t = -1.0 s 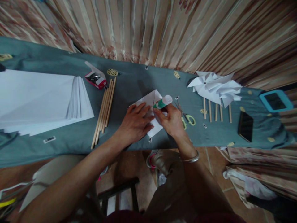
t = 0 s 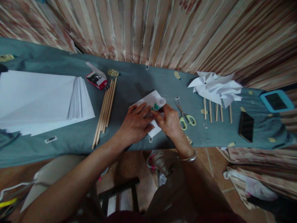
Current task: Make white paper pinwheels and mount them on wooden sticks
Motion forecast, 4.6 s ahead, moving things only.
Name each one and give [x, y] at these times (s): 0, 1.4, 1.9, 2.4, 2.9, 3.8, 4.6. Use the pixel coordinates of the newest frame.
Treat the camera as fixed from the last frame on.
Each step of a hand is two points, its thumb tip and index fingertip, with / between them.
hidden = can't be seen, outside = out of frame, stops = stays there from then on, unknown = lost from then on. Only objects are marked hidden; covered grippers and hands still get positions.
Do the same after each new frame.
green and white glue stick: [159, 105] [180, 98] [182, 99] [175, 104] [170, 104] [149, 107] [146, 106]
white glue stick cap: hidden hidden hidden [124, 123] [128, 122] [122, 106] [121, 106]
left hand: [151, 126]/[154, 119] [152, 126]/[153, 120] [142, 123]/[143, 107] [129, 127]/[131, 114] [131, 127]/[134, 118] [122, 106]/[123, 105] [121, 108]/[121, 102]
right hand: [152, 110]/[154, 110] [168, 99]/[166, 107] [173, 99]/[173, 100] [163, 108]/[165, 106] [157, 109]/[159, 107] [144, 111]/[145, 105] [141, 110]/[143, 104]

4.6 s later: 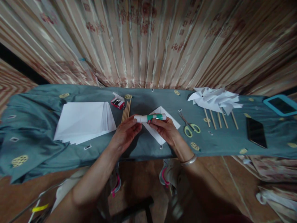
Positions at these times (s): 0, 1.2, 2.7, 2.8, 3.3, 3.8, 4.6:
green and white glue stick: [155, 117] [119, 117] [122, 116] stops
white glue stick cap: [138, 118] [107, 122] [112, 122] stops
left hand: [137, 120]/[137, 116] [114, 122]/[112, 119] [158, 138]/[164, 131] stops
right hand: [153, 120]/[153, 116] [168, 133]/[166, 128] [167, 128]/[166, 130] [167, 128]/[166, 130] [167, 128]/[166, 130] [167, 127]/[166, 130] [167, 129]/[161, 125]

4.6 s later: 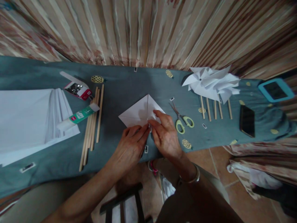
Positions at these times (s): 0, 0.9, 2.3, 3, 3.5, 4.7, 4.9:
right hand: [153, 127]/[146, 123] [164, 112]/[160, 106] [156, 113]/[151, 113] [156, 113]/[151, 113] [156, 113]/[150, 113] [155, 111]/[151, 106] [155, 110]/[151, 105]

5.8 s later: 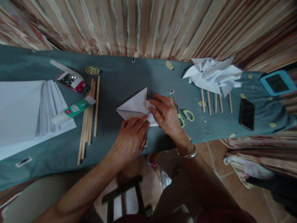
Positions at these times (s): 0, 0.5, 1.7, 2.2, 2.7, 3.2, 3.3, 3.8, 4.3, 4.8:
left hand: [145, 133]/[149, 124] [145, 133]/[149, 124] [145, 133]/[149, 124] [146, 133]/[149, 123] [145, 134]/[150, 124] [145, 133]/[148, 124] [145, 133]/[149, 124] [126, 116]/[128, 103] [118, 114]/[119, 99] [119, 110]/[119, 97]
right hand: [150, 107]/[148, 102] [149, 109]/[147, 102] [148, 109]/[147, 103] [148, 108]/[147, 96] [148, 109]/[145, 111] stops

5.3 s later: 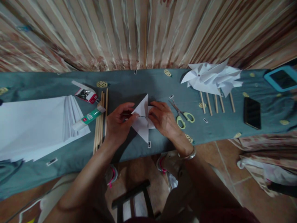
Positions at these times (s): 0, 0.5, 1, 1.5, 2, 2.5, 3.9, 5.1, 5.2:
left hand: [137, 114]/[134, 105] [133, 114]/[133, 107] [132, 116]/[137, 109] [137, 119]/[144, 110] [138, 117]/[144, 110] [136, 115]/[142, 108] [139, 125]/[148, 119] [148, 128]/[157, 122] [148, 129]/[156, 122]
right hand: [150, 115]/[148, 116] [150, 114]/[148, 116] [151, 114]/[148, 116] [150, 114]/[148, 116] [151, 114]/[148, 116] [151, 114]/[148, 116] [161, 110]/[156, 103] [153, 112]/[149, 113] [153, 111]/[149, 113]

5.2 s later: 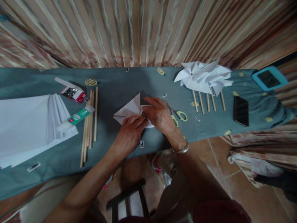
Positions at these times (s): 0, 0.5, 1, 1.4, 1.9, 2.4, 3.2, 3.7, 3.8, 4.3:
right hand: [145, 110]/[141, 112] [150, 104]/[151, 99] [151, 98]/[152, 93] [157, 110]/[159, 112] [159, 111]/[159, 111] [154, 113]/[148, 111] [154, 110]/[154, 100] [147, 116]/[144, 117] [148, 116]/[143, 117] [148, 117]/[145, 119]

